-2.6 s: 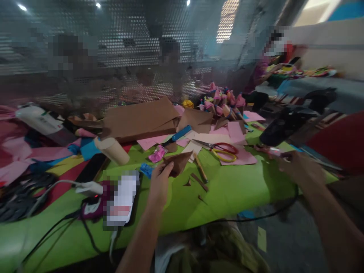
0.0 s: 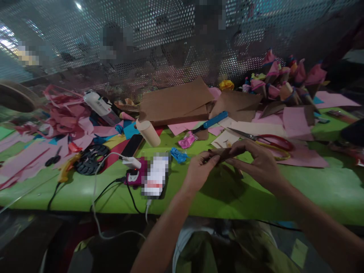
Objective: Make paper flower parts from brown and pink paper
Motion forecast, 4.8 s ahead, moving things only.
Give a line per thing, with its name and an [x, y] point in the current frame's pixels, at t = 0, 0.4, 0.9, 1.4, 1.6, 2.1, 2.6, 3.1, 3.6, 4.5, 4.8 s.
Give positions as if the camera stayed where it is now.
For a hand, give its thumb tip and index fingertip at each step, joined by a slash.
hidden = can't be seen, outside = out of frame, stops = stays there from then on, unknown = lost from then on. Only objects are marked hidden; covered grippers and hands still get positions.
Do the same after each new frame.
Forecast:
left hand: [222, 156]/[223, 161] [221, 157]/[223, 158] [220, 156]/[225, 156] [222, 164]/[227, 161] [223, 167]/[226, 162] [221, 160]/[222, 156] [225, 160]/[224, 154] [226, 160]/[225, 155] [224, 159]/[225, 154] [223, 157]/[221, 153] [223, 158]/[222, 154]
right hand: [225, 158]/[232, 155] [227, 157]/[227, 158] [223, 158]/[221, 160] [223, 156]/[224, 156] [224, 155]/[227, 154] [229, 154]/[233, 140] [228, 154]/[228, 147] [225, 155]/[227, 150] [225, 156]/[228, 148] [233, 150]/[233, 149] [231, 151]/[231, 152]

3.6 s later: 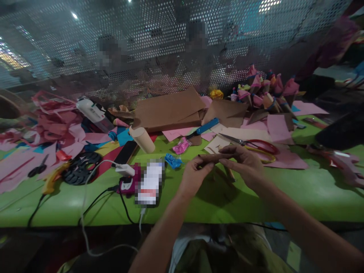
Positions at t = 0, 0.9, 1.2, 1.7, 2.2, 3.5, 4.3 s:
left hand: [217, 164]/[218, 159] [215, 162]/[214, 158] [215, 163]/[214, 159] [215, 163]/[213, 159] [213, 161]/[210, 160] [211, 160]/[212, 167] [208, 159]/[210, 163]
right hand: [218, 161]/[220, 153] [224, 155]/[225, 154] [223, 156]/[223, 157] [219, 159]/[222, 163] [219, 159]/[220, 162] [218, 159]/[222, 163] [220, 158]/[222, 165]

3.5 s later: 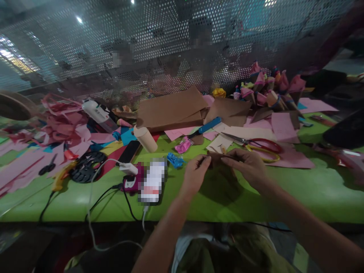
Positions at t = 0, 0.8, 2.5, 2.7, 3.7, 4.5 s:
brown paper piece (cone): [216, 158] [215, 158] hidden [217, 165] [215, 151] [217, 143]
right hand: [219, 158]/[224, 162] [221, 157]/[223, 164] [170, 178]/[171, 178] [208, 141]/[209, 145] [223, 155]/[224, 159] [229, 145]/[230, 150]

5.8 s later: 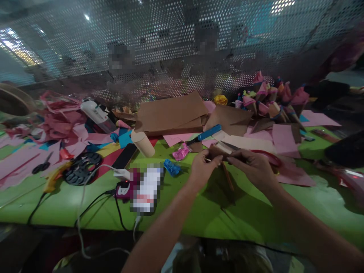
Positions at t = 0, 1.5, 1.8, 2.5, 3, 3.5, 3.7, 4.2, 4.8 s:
brown paper piece (cone): [218, 153] [222, 150] [221, 152] [218, 152] [217, 152] [218, 153] [219, 153] [223, 147] [221, 153]
left hand: [226, 157]/[221, 157] [217, 152]/[216, 151] [218, 156]/[216, 160] [212, 148]/[212, 155] [211, 149]/[210, 153] [219, 154]/[215, 160] [221, 156]/[217, 161] [226, 157]/[217, 146] [231, 167]/[223, 154]
right hand: [226, 158]/[227, 162] [227, 156]/[229, 159] [224, 159]/[228, 164] [225, 159]/[227, 163] [225, 158]/[227, 163] [222, 161]/[224, 164] [222, 161]/[226, 166] [226, 158]/[225, 159] [234, 155]/[233, 150]

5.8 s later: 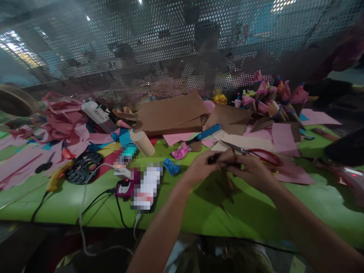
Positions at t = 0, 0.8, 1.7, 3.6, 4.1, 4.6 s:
brown paper piece (cone): [226, 157] [225, 153] [210, 148] [209, 145] stops
left hand: [227, 164]/[228, 154] [226, 161]/[223, 157] [202, 142]/[217, 150] [202, 141]/[210, 149] [204, 141]/[208, 149] [200, 139]/[207, 153]
right hand: [224, 167]/[219, 167] [232, 153]/[230, 147] [253, 161]/[254, 156] unknown

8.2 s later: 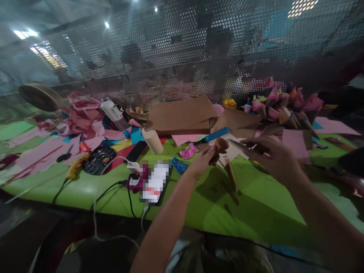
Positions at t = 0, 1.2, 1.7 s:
brown paper piece (cone): [220, 147] [229, 148] [230, 149]
red and yellow handled scissors: [250, 152] [271, 153] [271, 153]
left hand: [216, 145]/[221, 151] [220, 151]/[221, 158] [220, 152]/[221, 156]
right hand: [243, 149]/[240, 144] [229, 153]/[225, 153] [226, 156]/[220, 156]

